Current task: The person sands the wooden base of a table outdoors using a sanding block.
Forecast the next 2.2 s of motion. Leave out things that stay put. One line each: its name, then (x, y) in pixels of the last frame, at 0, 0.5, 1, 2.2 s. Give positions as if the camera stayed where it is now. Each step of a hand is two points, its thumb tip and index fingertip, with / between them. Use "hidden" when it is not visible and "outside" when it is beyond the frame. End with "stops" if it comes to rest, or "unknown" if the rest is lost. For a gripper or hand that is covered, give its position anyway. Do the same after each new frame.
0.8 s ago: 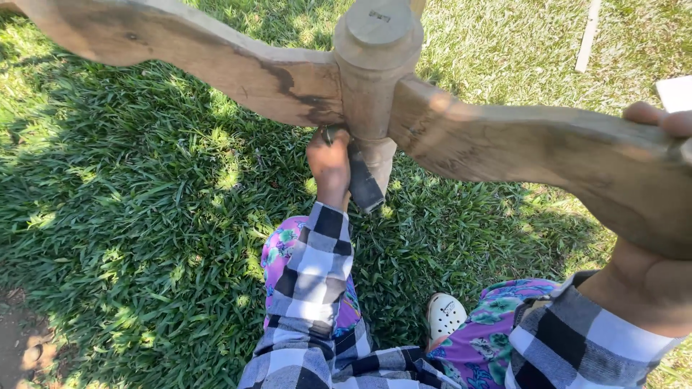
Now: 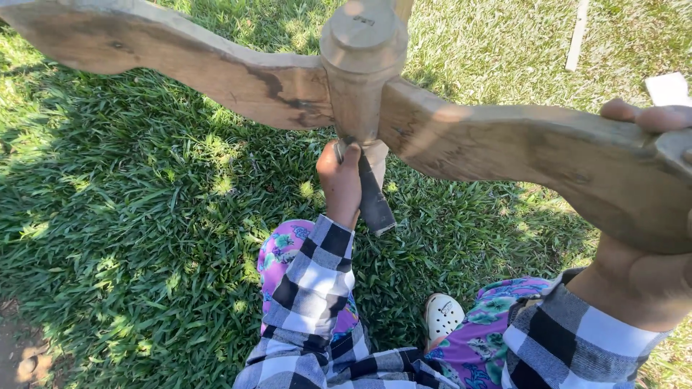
left hand: (356, 146)/(359, 147) (343, 139)/(345, 142) (362, 146)/(362, 151) (373, 147)/(369, 156)
right hand: outside/(661, 145) outside/(671, 164) outside/(676, 163) outside/(677, 168)

